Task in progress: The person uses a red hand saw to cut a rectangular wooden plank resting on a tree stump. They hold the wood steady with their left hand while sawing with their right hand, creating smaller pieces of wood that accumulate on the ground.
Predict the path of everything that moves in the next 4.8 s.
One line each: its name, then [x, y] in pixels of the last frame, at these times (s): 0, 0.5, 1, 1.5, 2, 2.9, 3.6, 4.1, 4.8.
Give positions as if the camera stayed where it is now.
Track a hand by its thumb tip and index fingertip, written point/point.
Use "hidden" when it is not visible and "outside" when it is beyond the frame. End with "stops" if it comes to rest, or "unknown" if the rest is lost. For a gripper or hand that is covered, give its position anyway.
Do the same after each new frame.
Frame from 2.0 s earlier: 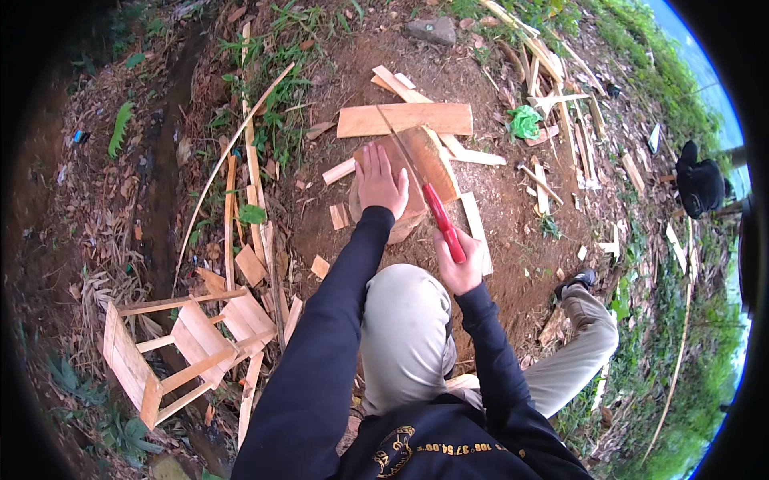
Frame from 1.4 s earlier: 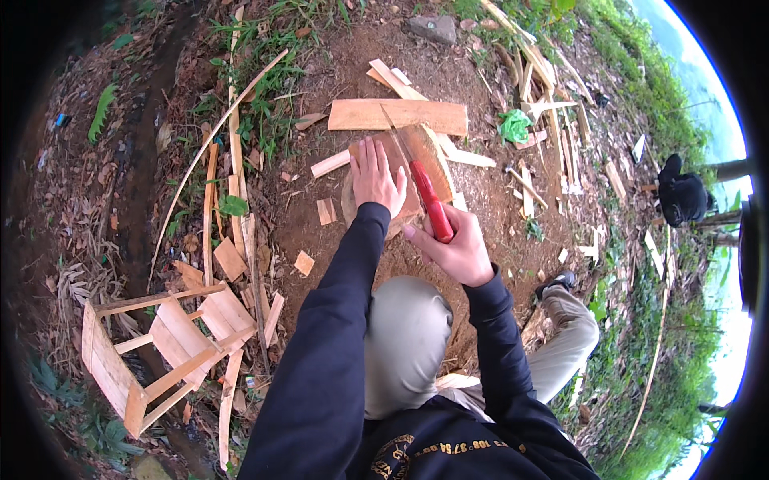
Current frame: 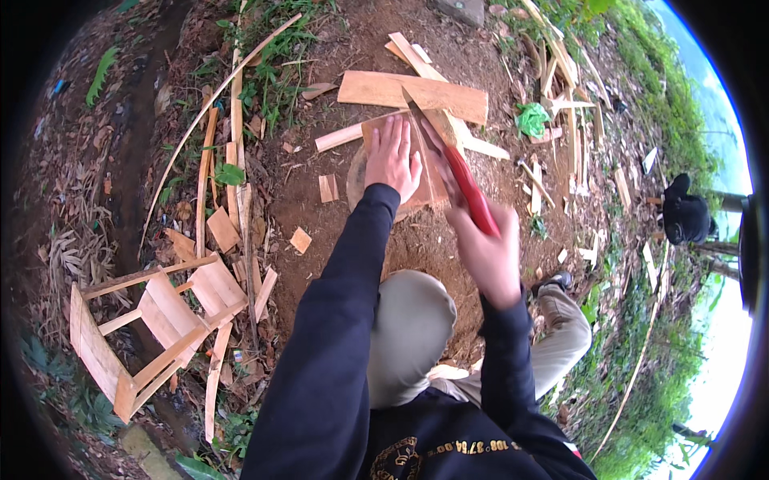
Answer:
red-handled hand saw: [451, 156] [420, 121] [436, 157] [440, 166] [469, 170] [451, 187] [456, 195] [470, 232] [469, 215]
wide wooden plank with bark edge: [416, 160] [406, 154] [412, 160] [414, 157] [430, 184] stops
left hand: [416, 154]/[406, 121] [404, 151]/[398, 120] [403, 155]/[400, 124] [405, 156]/[401, 126] [425, 179]/[434, 150] [421, 164]/[414, 136] [418, 163]/[414, 134] [422, 158]/[418, 129] [417, 163]/[416, 134]
right hand: [451, 212]/[458, 230] [417, 156]/[427, 174] [429, 208]/[441, 224] [434, 215]/[443, 232] [451, 213]/[456, 227] [441, 239]/[443, 252] [448, 252]/[450, 262] [457, 290]/[458, 297] [459, 282]/[465, 290]

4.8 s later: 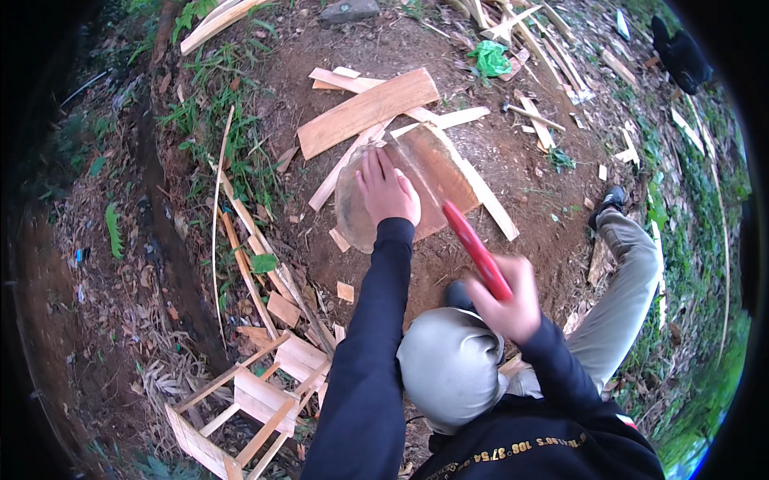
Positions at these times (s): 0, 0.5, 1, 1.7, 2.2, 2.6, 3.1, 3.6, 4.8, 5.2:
red-handled hand saw: [448, 209] [428, 189] [400, 147] [409, 162] [405, 167] [417, 173] [477, 155] [392, 145] [408, 143] [408, 140]
wide wooden plank with bark edge: [423, 182] [424, 182] [424, 175] [428, 176] [418, 180] [424, 180] [462, 207] [433, 178] [422, 181] [422, 185]
left hand: [397, 175]/[378, 150] [396, 173]/[381, 148] [400, 173]/[384, 147] [404, 169]/[385, 146] [394, 168]/[374, 144] [397, 171]/[378, 147] [444, 184]/[437, 151] [400, 173]/[378, 153] [399, 161]/[386, 147] [381, 144]/[380, 155]
right hand: [469, 281]/[481, 285] [442, 258]/[454, 262] [412, 204]/[423, 207] [426, 221]/[440, 227] [419, 222]/[435, 228] [434, 233]/[449, 237] [482, 202]/[483, 211] [402, 194]/[414, 199] [433, 192]/[450, 198] [436, 187]/[455, 194]

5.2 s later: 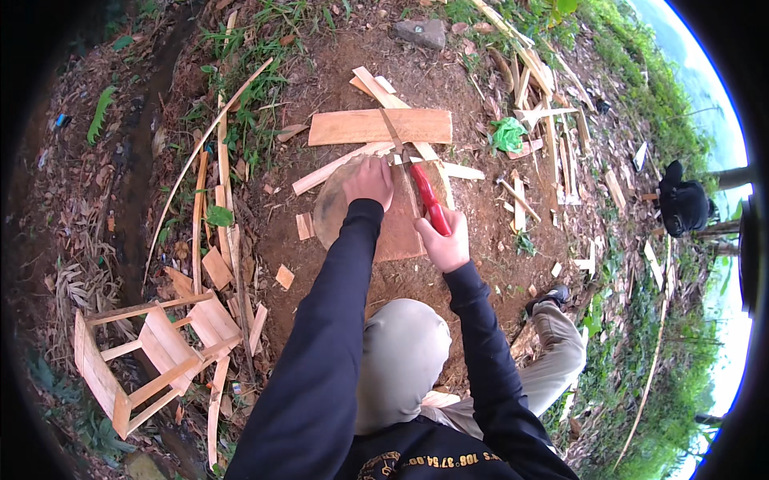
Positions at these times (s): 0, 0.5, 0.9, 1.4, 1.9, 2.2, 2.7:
red-handled hand saw: [415, 169] [414, 171] [414, 173] [431, 221] [422, 207] [443, 233] [432, 207]
right hand: [418, 219]/[430, 232] [419, 225]/[429, 238] [413, 228]/[426, 241] [428, 289]/[443, 303] [413, 265]/[425, 278] [435, 300]/[449, 316] [428, 271]/[442, 284]

